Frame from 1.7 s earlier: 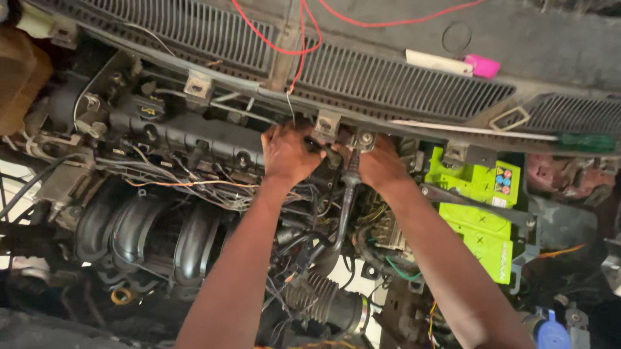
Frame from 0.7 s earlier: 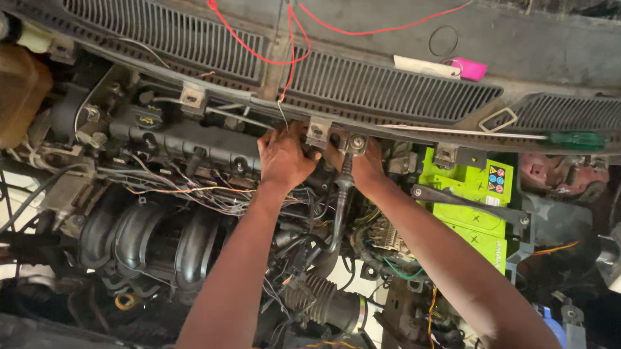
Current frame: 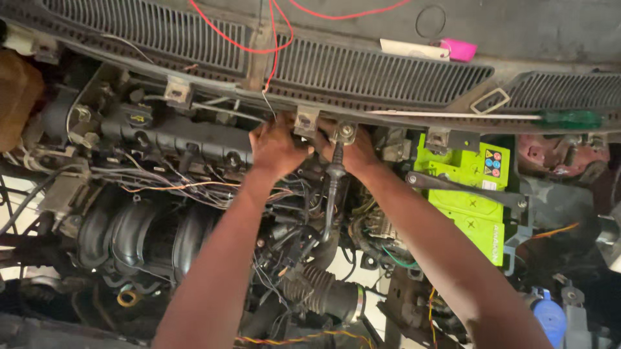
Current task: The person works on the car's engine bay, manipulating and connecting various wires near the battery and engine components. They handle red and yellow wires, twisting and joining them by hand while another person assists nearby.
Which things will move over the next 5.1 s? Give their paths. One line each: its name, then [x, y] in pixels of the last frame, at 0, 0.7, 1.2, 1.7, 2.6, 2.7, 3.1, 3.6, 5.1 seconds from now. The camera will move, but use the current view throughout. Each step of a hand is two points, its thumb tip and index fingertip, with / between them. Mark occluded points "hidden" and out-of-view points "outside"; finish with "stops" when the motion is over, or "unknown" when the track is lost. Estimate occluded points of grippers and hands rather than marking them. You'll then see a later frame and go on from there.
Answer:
left hand: [313, 150]/[292, 116] [312, 153]/[305, 154] [307, 155]/[305, 150] [315, 157]/[310, 148] [327, 169]/[331, 157] [320, 175]/[331, 162] [324, 167]/[330, 155] [327, 165]/[333, 149] [264, 240]/[267, 236]
right hand: [317, 140]/[317, 127] [323, 136]/[320, 125] [323, 144]/[319, 128] [325, 143]/[324, 125] [336, 151]/[334, 143] [338, 153]/[338, 142] [335, 148]/[338, 145] [328, 140]/[335, 136] [319, 138]/[330, 130]

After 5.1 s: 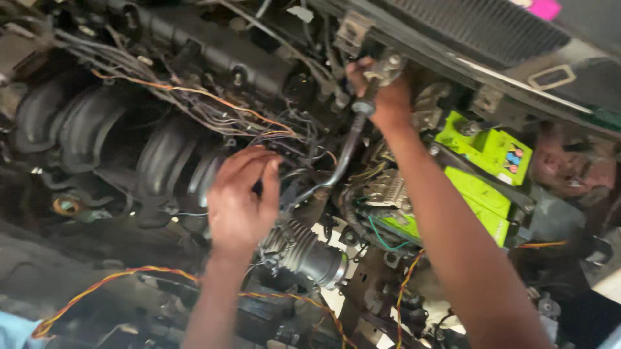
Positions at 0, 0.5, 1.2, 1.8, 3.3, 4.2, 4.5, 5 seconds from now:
left hand: [272, 161]/[276, 157] [271, 158]/[270, 161] [273, 157]/[273, 161] [275, 157]/[276, 160] [319, 96]/[312, 67] [257, 116]/[251, 90] [247, 126]/[253, 95] [251, 124]/[251, 101]
right hand: [349, 75]/[362, 71] [371, 43]/[372, 41] [368, 47]/[371, 45] [377, 50]/[381, 47] [350, 105]/[354, 78] [344, 103]/[357, 82] stops

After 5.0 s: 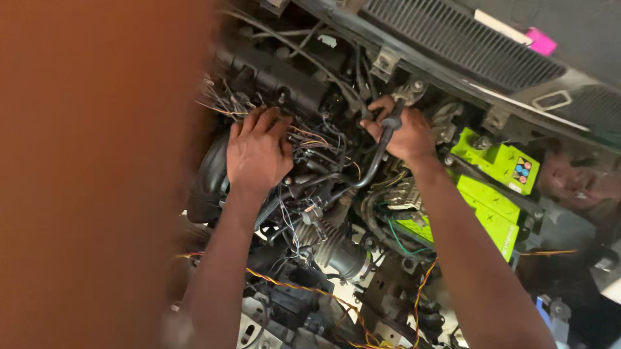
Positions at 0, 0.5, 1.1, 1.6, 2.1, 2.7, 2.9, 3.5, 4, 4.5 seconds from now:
left hand: [281, 138]/[282, 118] [275, 130]/[270, 117] [274, 120]/[268, 96] [259, 156]/[247, 113] [318, 340]/[295, 276] [262, 260]/[296, 246] [271, 330]/[330, 291] unknown
right hand: [363, 124]/[374, 107] [365, 118]/[377, 97] [378, 267]/[387, 240] outside/[371, 323] [342, 315]/[351, 282] outside/[320, 315] outside outside unknown

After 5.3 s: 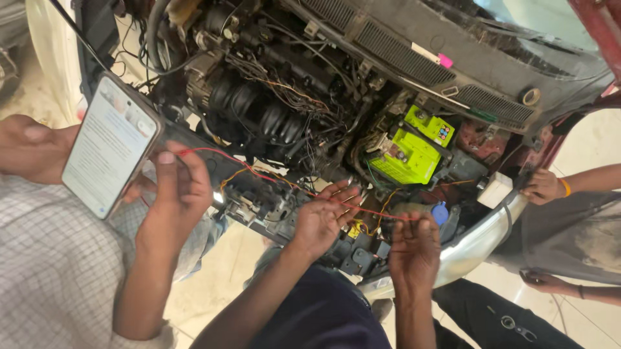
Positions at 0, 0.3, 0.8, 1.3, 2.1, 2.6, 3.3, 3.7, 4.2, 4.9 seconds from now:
red test wire with black connector: [296, 189] [286, 190] [296, 194] [320, 195] [311, 165] [298, 188] [322, 149] [317, 142] [320, 142] [316, 136]
left hand: [333, 206]/[344, 188] [319, 188]/[328, 186] [313, 217]/[304, 220] [351, 234]/[341, 204] [334, 208]/[325, 183] [358, 206]/[368, 205] [336, 181]/[353, 167] [337, 176]/[345, 158] [339, 166]/[347, 165] [345, 170]/[350, 164]
right hand: [429, 226]/[428, 219] [457, 231]/[457, 222] [485, 233]/[486, 224] [491, 233]/[490, 224] [455, 176]/[452, 168] [471, 149]/[467, 141] [422, 185]/[420, 176] [412, 188]/[413, 180] [414, 182]/[414, 177] [393, 170]/[392, 165]

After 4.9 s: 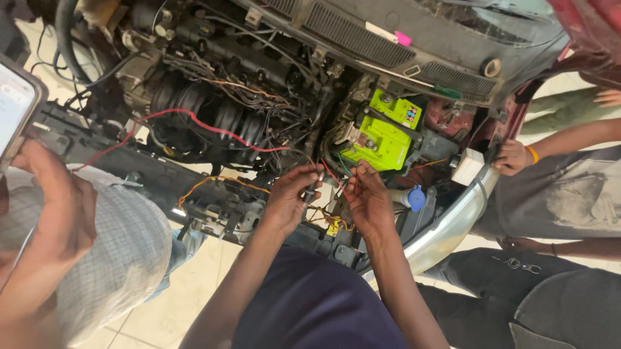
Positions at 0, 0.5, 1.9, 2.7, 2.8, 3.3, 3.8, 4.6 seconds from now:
red test wire with black connector: [277, 149] [268, 153] [232, 175] [261, 156] [262, 158] [260, 162] [263, 179] [272, 188]
left hand: [314, 176]/[318, 169] [310, 175]/[314, 169] [268, 177]/[275, 177] [282, 173]/[289, 172] [284, 174]/[289, 172] [285, 178]/[288, 177] [290, 197]/[291, 190] [302, 221]/[301, 208]
right hand: [363, 168]/[362, 162] [360, 167]/[358, 160] [359, 171]/[358, 162] [375, 182]/[377, 178] [375, 182]/[377, 179] [373, 186]/[374, 182] [381, 179]/[381, 175] [377, 174]/[375, 168]

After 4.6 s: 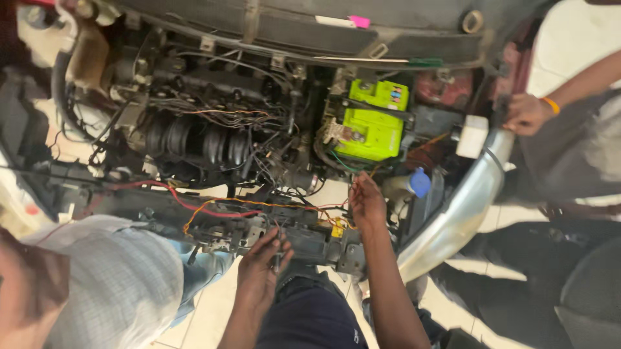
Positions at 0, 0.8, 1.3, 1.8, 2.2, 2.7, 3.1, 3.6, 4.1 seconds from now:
red test wire with black connector: [250, 213] [261, 202] [260, 203] [260, 205] [263, 191] [251, 190] [238, 201] [238, 212] [241, 203]
left hand: [278, 243]/[279, 230] [277, 234]/[284, 220] [276, 234]/[283, 222] [284, 236]/[284, 220] [286, 227]/[288, 214] [300, 204]/[300, 182] [281, 211]/[283, 186] [283, 227]/[274, 196] [290, 221]/[278, 190]
right hand: [365, 178]/[363, 172] [362, 177]/[364, 171] [347, 185]/[348, 180] [345, 186]/[347, 180] [351, 179]/[355, 172] [343, 177]/[344, 169] [321, 193]/[323, 184] [319, 185]/[320, 177] [324, 196]/[322, 186]

